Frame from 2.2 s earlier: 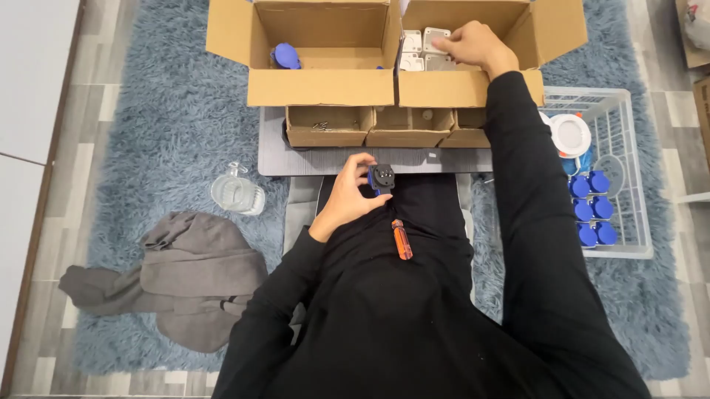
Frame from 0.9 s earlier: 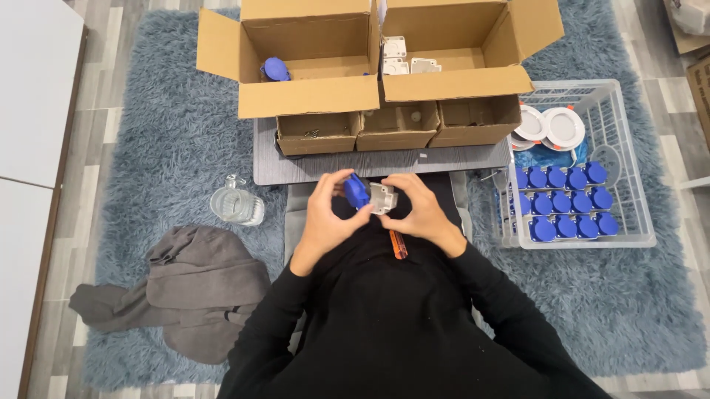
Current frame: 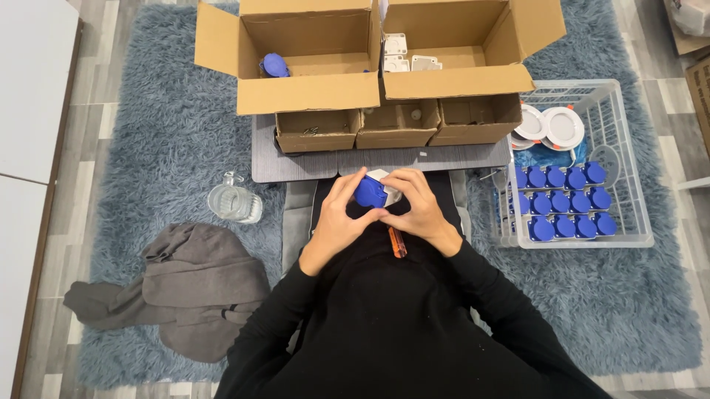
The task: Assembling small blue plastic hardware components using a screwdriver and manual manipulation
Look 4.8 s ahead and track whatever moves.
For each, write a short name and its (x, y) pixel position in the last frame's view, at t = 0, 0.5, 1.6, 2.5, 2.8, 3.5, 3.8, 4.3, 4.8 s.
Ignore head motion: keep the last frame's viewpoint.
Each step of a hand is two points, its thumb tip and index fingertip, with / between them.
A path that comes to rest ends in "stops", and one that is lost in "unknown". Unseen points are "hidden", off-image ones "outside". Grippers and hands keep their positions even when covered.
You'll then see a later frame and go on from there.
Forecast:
blue socket cover: (369, 193) (355, 202) (353, 200) (354, 202) (355, 202) (352, 200) (351, 199) (354, 200) (360, 204)
white plastic socket base: (386, 186) (373, 197) (366, 187) stops
small white round plug: hidden hidden hidden hidden hidden (392, 129) (388, 183) (381, 197) (382, 197)
left hand: (387, 212)/(365, 168) (368, 204)/(367, 179) (369, 198)/(362, 180) (369, 199)/(363, 181) (370, 199)/(364, 182) (366, 196)/(361, 179) (364, 192)/(359, 177) (368, 194)/(362, 178) (377, 201)/(366, 181)
right hand: (377, 203)/(382, 179) (369, 213)/(369, 188) (379, 129)/(388, 130) (366, 124)/(385, 110) (378, 132)/(391, 109) (395, 137)/(391, 119) (389, 190)/(384, 176) (382, 200)/(380, 189) (385, 199)/(383, 192)

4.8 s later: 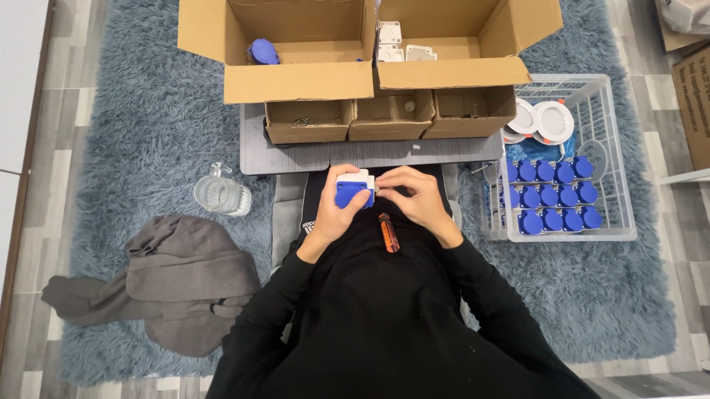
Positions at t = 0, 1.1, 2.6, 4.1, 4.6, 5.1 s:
blue socket cover: (353, 195) (367, 198) (365, 150) stops
white plastic socket base: (358, 178) (369, 183) (366, 165) (368, 171) stops
orange-handled screwdriver: (388, 232) (388, 232) (432, 115) (394, 93) (406, 88) (421, 83)
left hand: (371, 192)/(359, 171) (386, 202)/(373, 174) (382, 170)/(361, 135) (331, 123)/(319, 101) (320, 111)/(321, 100) (313, 111)/(310, 106)
right hand: (379, 191)/(377, 184) (392, 180)/(381, 204) (459, 109)/(482, 93) (408, 86)/(426, 61) (428, 79)/(446, 56) (456, 72)/(476, 49)

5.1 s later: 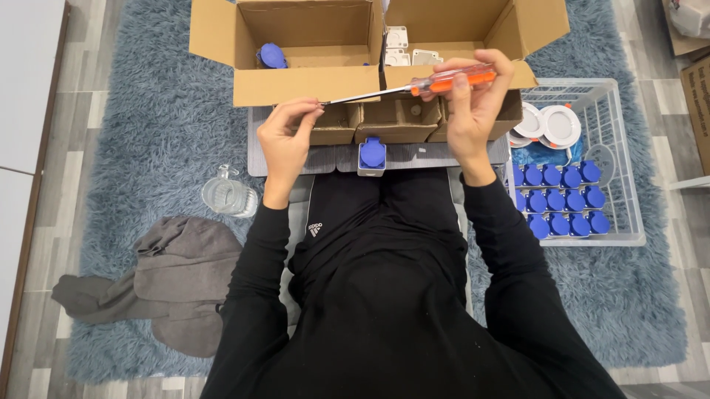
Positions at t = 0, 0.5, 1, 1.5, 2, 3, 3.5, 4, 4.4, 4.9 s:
orange-handled screwdriver: (424, 85) (429, 90) (444, 89) (438, 95) (412, 94) (401, 94) (401, 100) (398, 97) (395, 97) (397, 91)
small metal screw: (323, 103) (320, 109) (338, 129) (386, 146) (384, 146) hidden hidden hidden hidden hidden
left hand: (318, 114)/(316, 109) (316, 119)/(308, 111) (338, 138)/(330, 132) (384, 178)/(373, 151) (387, 178)/(374, 152) (383, 176)/(372, 152) stops
right hand: (458, 75)/(478, 54) (464, 84)/(484, 61) (466, 77)/(507, 34) (452, 78)/(461, 57) (421, 95)/(418, 51) (388, 98)/(389, 50) (410, 107)/(385, 53) (376, 91)/(380, 49) (393, 111)/(379, 56) (384, 97)/(380, 42)

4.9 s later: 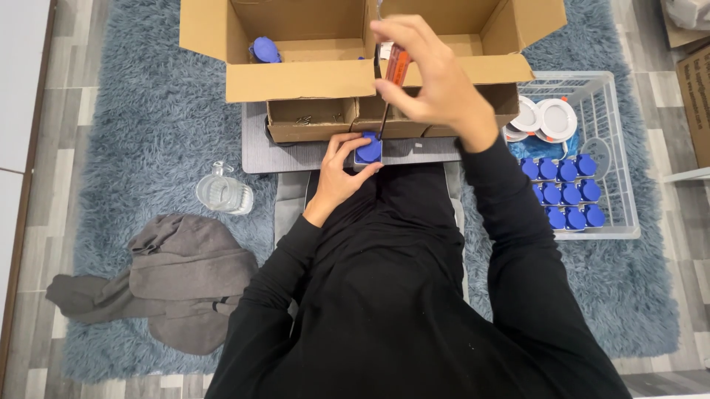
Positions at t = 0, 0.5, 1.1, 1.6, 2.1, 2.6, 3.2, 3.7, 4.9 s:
orange-handled screwdriver: (394, 78) (395, 77) (396, 85) (396, 82) (394, 82) (394, 93) (403, 84) (376, 96) (422, 94)
left hand: (379, 167)/(368, 142) (380, 165)/(368, 141) (379, 165)/(368, 141) (379, 166)/(368, 141) (378, 165)/(367, 140) (379, 165)/(368, 140) (379, 163)/(367, 138) (378, 161)/(369, 136) (334, 114)/(331, 103)
right hand: (380, 84)/(375, 26) (370, 91)/(372, 43) (396, 98)/(376, 36) (369, 79)/(378, 34) (380, 95)/(372, 42) (404, 104)/(374, 52) (389, 94)/(402, 39) (366, 100)/(383, 74) (438, 89)/(468, 65)

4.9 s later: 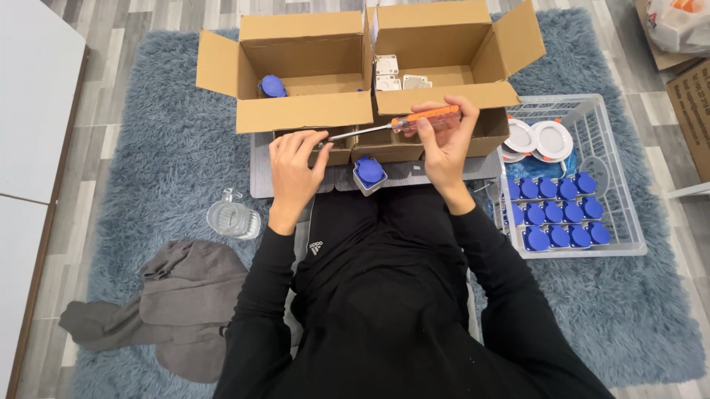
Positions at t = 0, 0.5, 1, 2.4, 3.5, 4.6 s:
orange-handled screwdriver: (408, 122) (413, 122) (418, 124) (410, 127) (400, 125) (393, 124)
small metal screw: (322, 143) (325, 139) (326, 141) (381, 170) hidden hidden
left hand: (331, 143)/(327, 134) (324, 141)/(321, 138) (327, 142)/(321, 144) (379, 185)/(375, 169) (381, 179)/(373, 171) (382, 175)/(373, 172)
right hand: (423, 117)/(447, 96) (435, 116)/(460, 97) (439, 119)/(467, 98) (420, 137)/(419, 83) (388, 138)/(385, 95) (370, 130)/(369, 90)

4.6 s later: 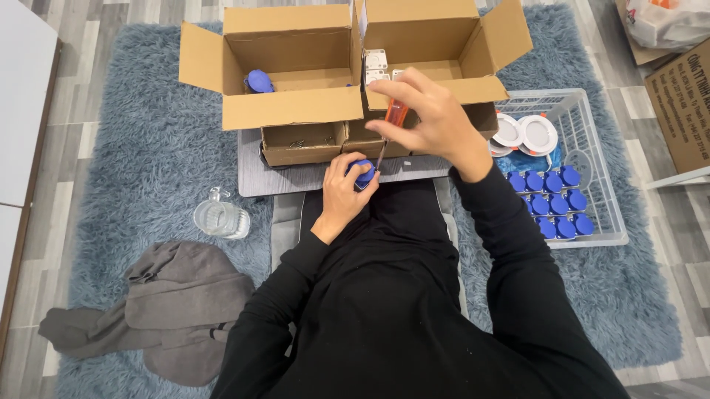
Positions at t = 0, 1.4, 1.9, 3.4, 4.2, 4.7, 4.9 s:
right hand: (369, 126)/(368, 85) (368, 133)/(366, 79) (388, 127)/(367, 84) (366, 130)/(366, 88) (372, 130)/(371, 90) (375, 141)/(374, 96) (371, 135)/(373, 94)

